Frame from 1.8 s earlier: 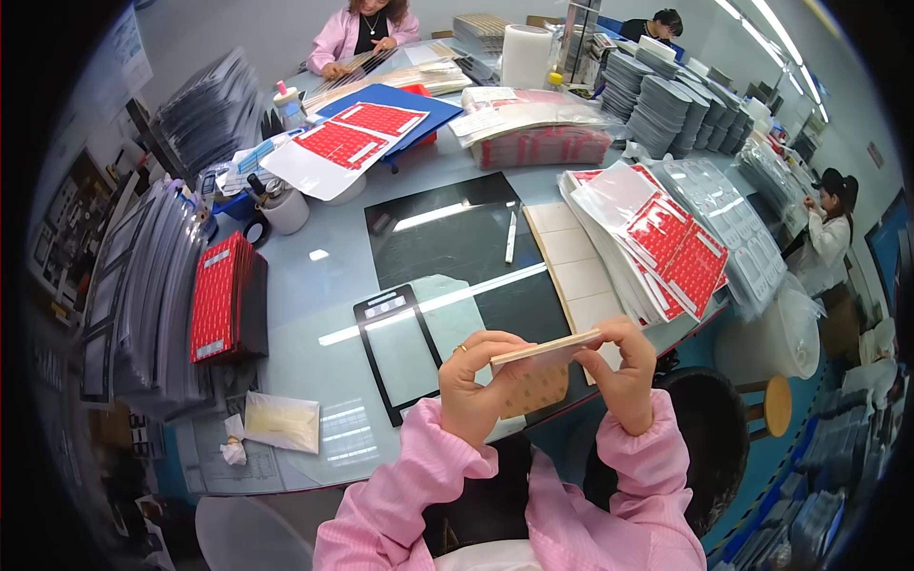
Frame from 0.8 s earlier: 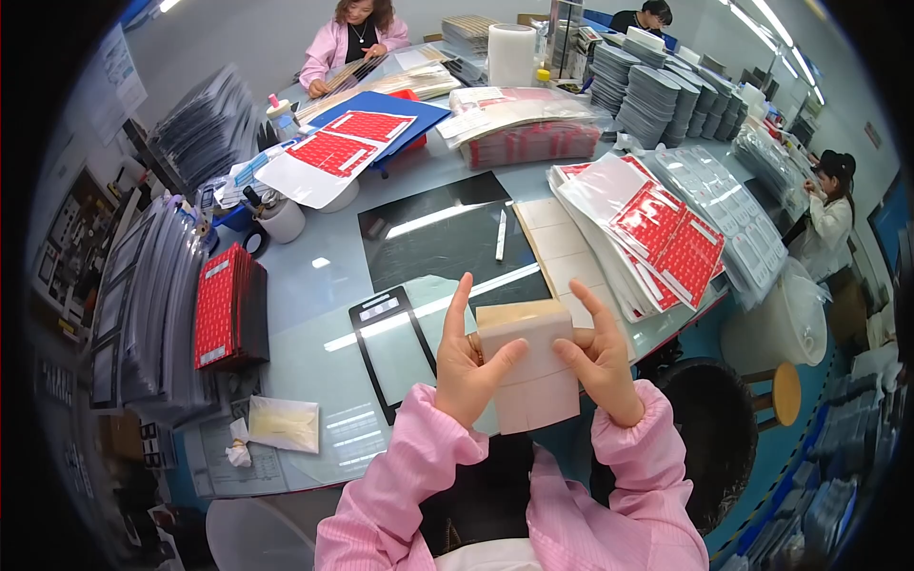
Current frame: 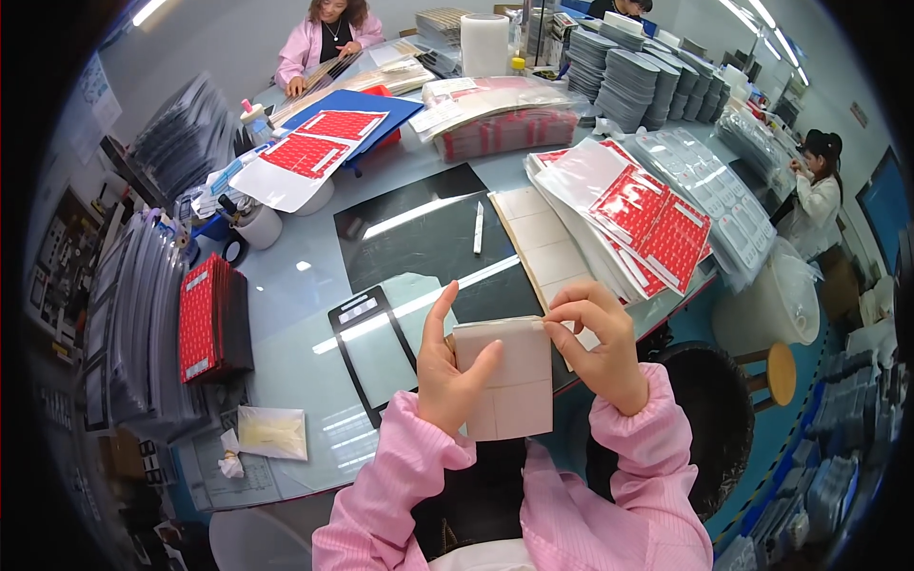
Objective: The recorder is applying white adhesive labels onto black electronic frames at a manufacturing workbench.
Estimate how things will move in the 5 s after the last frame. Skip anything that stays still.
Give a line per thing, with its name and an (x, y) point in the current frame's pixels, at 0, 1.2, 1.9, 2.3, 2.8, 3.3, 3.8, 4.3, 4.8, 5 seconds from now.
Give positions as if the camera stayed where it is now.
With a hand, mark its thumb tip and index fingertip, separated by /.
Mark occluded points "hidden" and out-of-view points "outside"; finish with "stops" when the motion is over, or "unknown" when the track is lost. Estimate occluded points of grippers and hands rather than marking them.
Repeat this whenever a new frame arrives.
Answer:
tan backing sheet with white labels: (503, 350) (513, 332) (522, 345) (505, 342) (509, 339) (507, 340) (505, 340) (499, 341) (514, 354) (516, 358)
white adhesive label strip: hidden hidden hidden hidden hidden (544, 365) (540, 372) (536, 379) (555, 357) (563, 348)
left hand: (494, 348)/(449, 285) (516, 368)/(480, 326) (538, 383)/(524, 354) (530, 381)/(524, 367) (532, 368)/(531, 361) (522, 358)/(522, 362) (524, 365)/(525, 362) (514, 359)/(514, 360) (518, 389)/(517, 369) (520, 395)/(520, 371)
right hand: (551, 325)/(552, 319) (562, 343)/(561, 334) (567, 353)/(569, 344) (560, 360)/(553, 346) (555, 365)/(557, 356) (556, 371)/(554, 362) (555, 358)/(550, 342) (549, 388)/(548, 382) (606, 328)/(607, 318) (579, 330)/(577, 322)

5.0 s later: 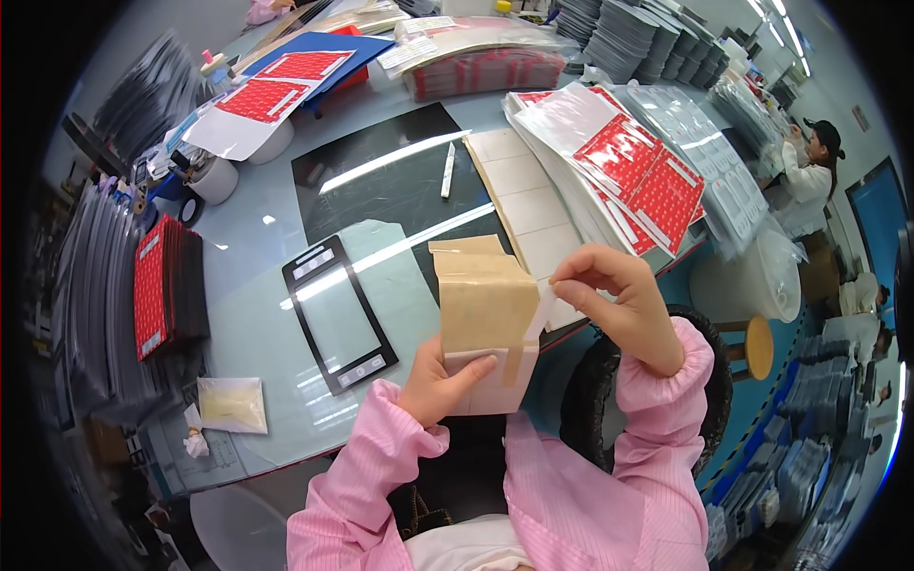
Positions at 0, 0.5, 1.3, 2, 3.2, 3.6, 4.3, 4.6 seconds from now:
tan backing sheet with white labels: (487, 317) (486, 317) (478, 306) (471, 301) (494, 318) (476, 303) (478, 299) (485, 300)
white adhesive label strip: (541, 310) (529, 314) (517, 279) (500, 281) hidden (518, 267) (517, 270) (524, 275)
white adhesive label strip: hidden hidden hidden (495, 357) (515, 309) (493, 280) stops
left hand: (491, 360)/(491, 332) (490, 362)/(492, 335) (491, 341)/(496, 322) (476, 322)/(480, 318) (501, 365)/(502, 332) (483, 342)/(490, 320) (473, 331)/(486, 312) (475, 330)/(489, 316)
right hand: (561, 290)/(559, 280) (541, 289)/(541, 284) (518, 333)/(512, 313) (509, 372)/(506, 364) (525, 295)/(526, 269) (515, 331)/(504, 307) (506, 339)/(502, 328) (510, 345)/(507, 338)

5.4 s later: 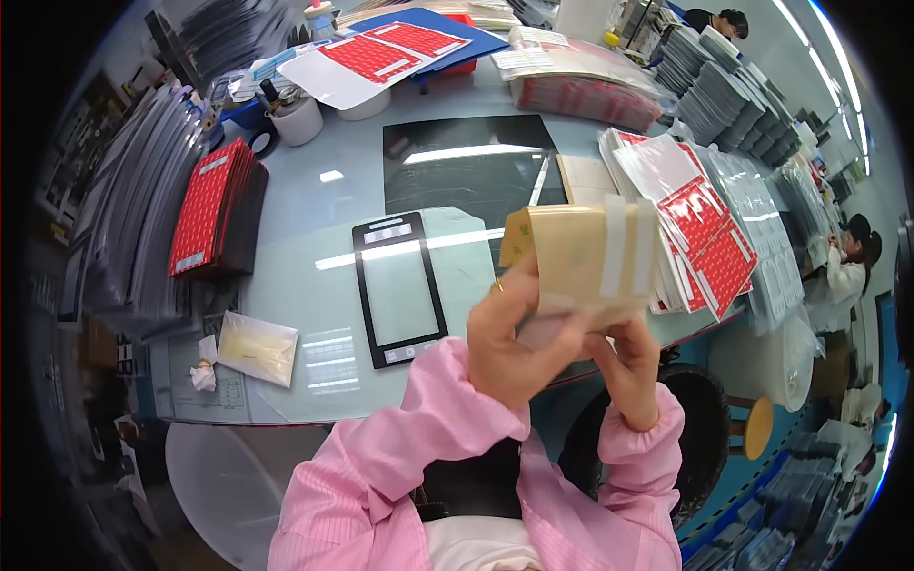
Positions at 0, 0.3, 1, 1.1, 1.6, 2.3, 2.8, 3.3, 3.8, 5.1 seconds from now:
tan backing sheet with white labels: (586, 264) (529, 277) (534, 289) stops
slim white utility knife: (541, 178) (541, 178) (557, 178) (562, 166) (530, 296) (526, 292) (522, 289) (525, 295) (530, 303) (586, 198)
white adhesive label strip: (644, 247) (550, 250) (554, 260) (554, 260) (554, 260) (554, 260) (554, 260) (554, 260) (554, 260) (570, 256)
white adhesive label strip: (613, 247) (529, 253) (534, 262) (534, 262) (534, 262) (534, 262) (534, 262) (534, 262) (534, 262) (546, 254)
left hand: (566, 299)/(573, 280) (519, 304)/(505, 255) (530, 365)/(533, 314) (527, 364)/(531, 310) (523, 366)/(520, 316) (526, 363)/(520, 313) (524, 354)/(521, 310) (525, 353)/(520, 314) (531, 355)/(518, 319) (517, 312)/(499, 283)
right hand: (581, 344)/(599, 299) (567, 330)/(575, 293) (547, 169)/(557, 174) (563, 172)/(569, 174) (545, 329)/(540, 302) (541, 335)/(534, 303) (536, 332)/(534, 301) (541, 339)/(536, 309) (547, 349)/(540, 317) (564, 307)/(593, 255)

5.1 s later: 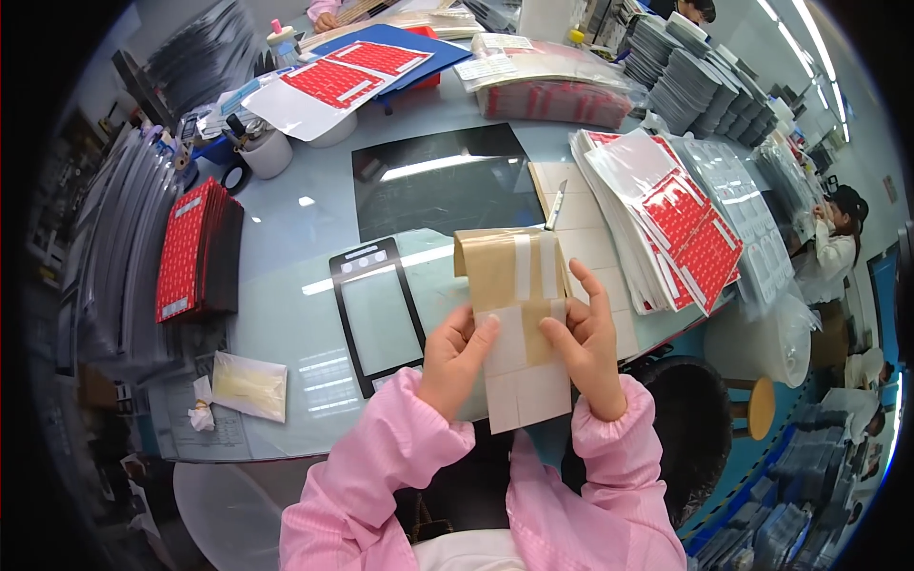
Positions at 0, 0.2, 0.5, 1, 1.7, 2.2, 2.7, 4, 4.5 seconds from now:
tan backing sheet with white labels: (514, 307) (509, 297) (504, 304) (506, 309) (497, 297) (506, 311) (506, 311) (531, 322) (504, 285)
white adhesive label strip: (548, 266) (543, 267) (541, 278) (549, 283) (523, 271) (540, 283) (540, 281) (573, 299) (533, 257)
white adhesive label strip: (523, 267) (517, 273) (518, 284) (526, 287) (498, 273) (514, 282) (515, 283) (548, 302) (509, 259)
white adhesive label strip: hidden hidden (516, 328) (517, 333) (533, 421) (539, 359) (532, 348) hidden (532, 308)
left hand: (497, 329)/(477, 301) (492, 323)/(504, 327) (497, 324)/(510, 337) (497, 326)/(505, 343) (471, 305)/(489, 312) (483, 315)/(496, 320) (484, 319)/(500, 318) (493, 334)/(519, 346) (487, 307)/(494, 295)
right hand: (545, 320)/(570, 263) (548, 326)/(563, 290) (531, 335)/(537, 316) (530, 340)/(538, 332) (550, 417)/(558, 414) (559, 341)/(560, 333) (546, 333)/(554, 321) (522, 366)/(527, 356) (573, 270)/(584, 249)

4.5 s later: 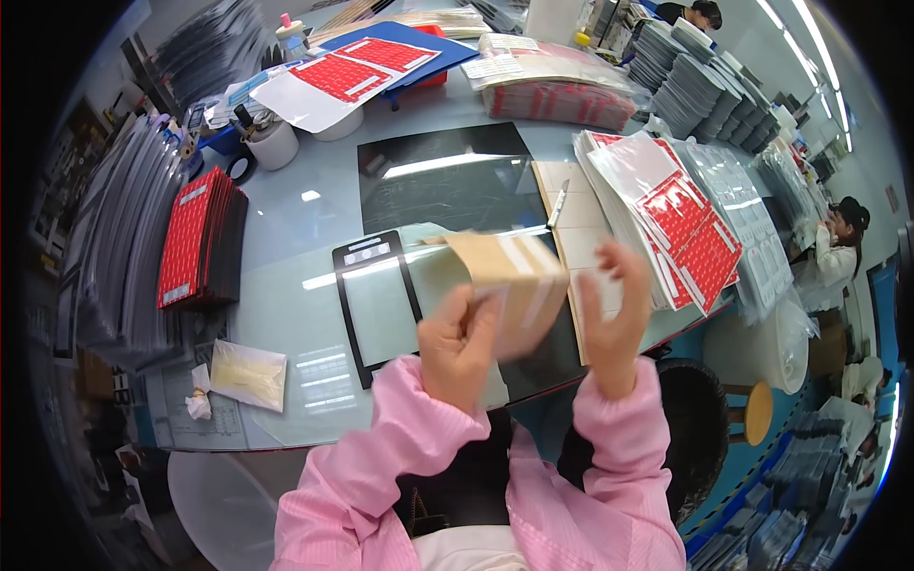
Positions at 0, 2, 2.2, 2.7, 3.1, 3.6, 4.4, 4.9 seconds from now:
tan backing sheet with white labels: (510, 281) (501, 283) (501, 283) (501, 283) (501, 283) (501, 283) (501, 283) (509, 307)
slim white utility knife: (557, 204) (496, 311) (496, 311) (496, 310) (498, 318) (505, 334) (556, 239) (549, 241)
white adhesive label strip: (540, 254) (533, 271) (533, 271) (533, 271) (533, 271) (533, 271) (533, 271) (538, 290)
white adhesive label strip: (516, 256) (515, 276) (515, 276) (515, 276) (515, 276) (515, 276) (515, 276) (519, 296)
white adhesive label strip: (537, 304) (540, 322) (540, 322) (540, 322) (540, 322) (540, 322) (540, 322) (544, 337)
left hand: (493, 301)/(500, 290) (498, 376)/(490, 322) (497, 373)/(490, 322) (499, 368)/(490, 321) (499, 361)/(490, 323) (501, 369)/(490, 324) (496, 377)/(494, 339) (525, 417)/(535, 403)
right hand: (578, 269)/(590, 248) (519, 350)/(509, 320) (515, 354)/(506, 318) (514, 351)/(506, 315) (515, 358)/(509, 323) (524, 376)/(516, 342) (568, 253)/(570, 223) (530, 409)/(529, 372)

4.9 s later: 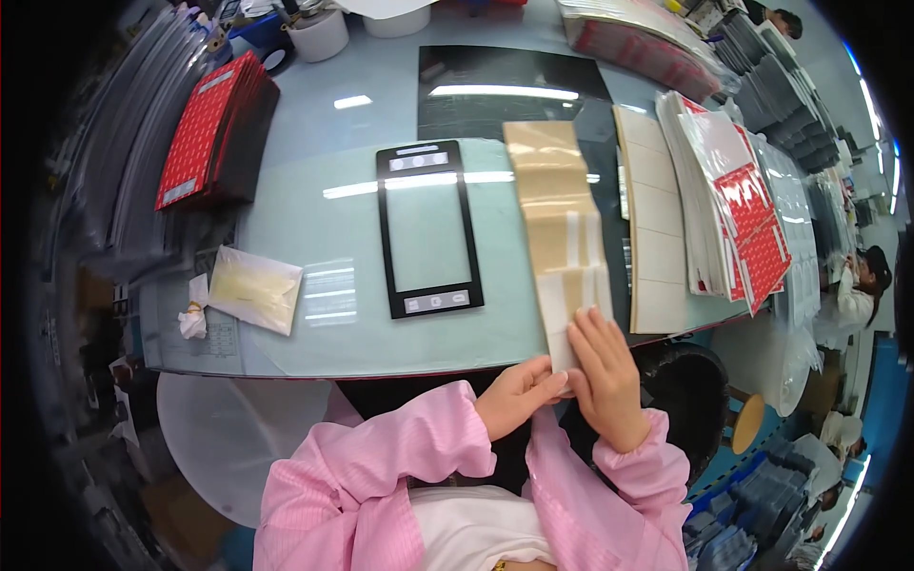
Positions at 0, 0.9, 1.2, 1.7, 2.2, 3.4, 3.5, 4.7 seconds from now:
tan backing sheet with white labels: (564, 250) (584, 274) (595, 279) (581, 266) (563, 247) (572, 278) (572, 277) (572, 257)
white adhesive label strip: (593, 238) (616, 271) (623, 284) (614, 238) (594, 219) (606, 289) (606, 289) (613, 259)
white adhesive label strip: (573, 240) (598, 269) (601, 276) (587, 235) (570, 217) (583, 283) (583, 282) (589, 258)
white adhesive label strip: (588, 290) hidden hidden (595, 300) (584, 281) (582, 334) (582, 334) hidden
white adhesive label strip: hidden (576, 316) (574, 334) (559, 356) (574, 394) (582, 270) (582, 269) (568, 256)
left hand: (561, 376)/(569, 361) (560, 310)/(572, 322) (552, 305)/(568, 323) (538, 264)/(566, 276) (527, 256)/(553, 267) (547, 314)/(553, 286) (547, 314)/(552, 286) (533, 286)/(557, 304)
right hand: (567, 368)/(575, 327) (586, 322)/(598, 315) (579, 345)/(588, 339) (571, 391)/(568, 382) (585, 429)/(588, 429) (604, 251)/(601, 242) (603, 250)/(600, 239) (570, 318)/(576, 306)

